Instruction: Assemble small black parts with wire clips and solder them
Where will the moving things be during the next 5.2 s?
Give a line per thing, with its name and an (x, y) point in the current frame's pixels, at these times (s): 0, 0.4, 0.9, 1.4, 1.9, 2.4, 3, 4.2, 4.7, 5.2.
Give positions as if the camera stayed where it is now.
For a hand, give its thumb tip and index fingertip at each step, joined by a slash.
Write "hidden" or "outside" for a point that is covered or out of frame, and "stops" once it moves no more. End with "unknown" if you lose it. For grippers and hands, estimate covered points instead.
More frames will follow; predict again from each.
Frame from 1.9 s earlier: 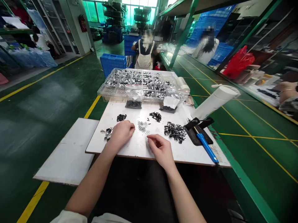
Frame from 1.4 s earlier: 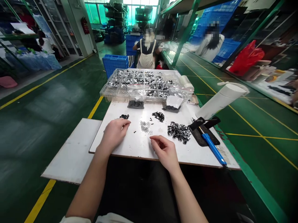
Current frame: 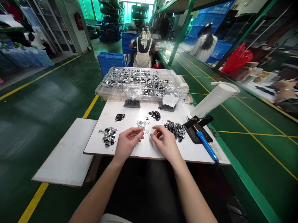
small shiny metal piece: (142, 131) (143, 134) (144, 135) (144, 135) (145, 135) stops
left hand: (144, 132)/(143, 129) (146, 136)/(145, 133) (146, 137)/(145, 133) (147, 138)/(146, 133) (147, 138)/(147, 134) (146, 138)/(146, 134) (146, 138)/(147, 134) (147, 138)/(146, 134) (146, 138)/(148, 136) (146, 138)/(148, 136)
right hand: (151, 134)/(152, 133) (149, 131)/(145, 130) (151, 132)/(149, 132) (149, 132)/(147, 131) (147, 134)/(145, 133) (147, 135)/(143, 134) (147, 136)/(142, 134) (147, 135)/(146, 138) (147, 137)/(145, 141) (146, 137)/(146, 135)

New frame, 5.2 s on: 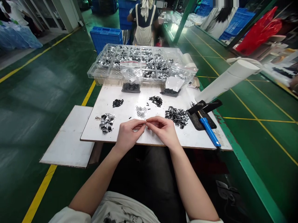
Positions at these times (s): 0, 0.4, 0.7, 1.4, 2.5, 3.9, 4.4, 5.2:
right hand: (146, 124)/(146, 122) (146, 122)/(146, 121) (147, 123)/(143, 121) (147, 125)/(140, 121) (148, 123)/(145, 123) (147, 127)/(144, 126) (147, 128)/(144, 128) (147, 125)/(143, 125)

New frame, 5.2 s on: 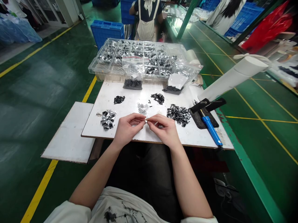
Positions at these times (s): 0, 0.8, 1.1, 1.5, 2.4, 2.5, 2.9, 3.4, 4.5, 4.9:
small black pin: (149, 102) (149, 102) (149, 102) (149, 102) (154, 118) (153, 119) (150, 126) (148, 123) stops
right hand: (149, 123)/(145, 122) (150, 124)/(146, 123) (149, 122)/(146, 120) (155, 111)/(150, 108) (158, 120)/(153, 119) (158, 122)/(153, 121) (152, 125)/(152, 125) (150, 125)/(150, 123) (149, 126)/(152, 123) (150, 126)/(149, 126)

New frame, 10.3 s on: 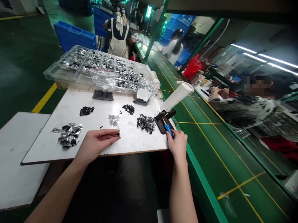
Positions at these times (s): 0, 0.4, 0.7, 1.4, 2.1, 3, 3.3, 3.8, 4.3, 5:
blue-handled soldering iron: (169, 130) (164, 148) (149, 147) (149, 146) (147, 146) (147, 146) (147, 146) (150, 146) (149, 147) (148, 147)
right hand: (168, 132)/(170, 131) (165, 154)/(166, 148) (146, 152)/(147, 141) (145, 151)/(149, 139) (143, 150)/(146, 143) (144, 151)/(147, 141) (143, 151)/(147, 143) (146, 151)/(149, 140) (144, 151)/(148, 143) (144, 152)/(148, 146)

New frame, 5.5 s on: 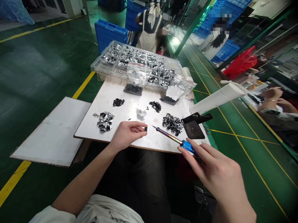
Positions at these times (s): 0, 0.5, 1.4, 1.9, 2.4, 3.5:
blue-handled soldering iron: (187, 146) (180, 146) (179, 146) (183, 147) (181, 147) (210, 145)
right hand: (183, 151)/(187, 140) (175, 150)/(178, 139) (174, 150)/(177, 141) (179, 151)/(182, 141) (176, 150)/(179, 141) (208, 148)/(210, 144)

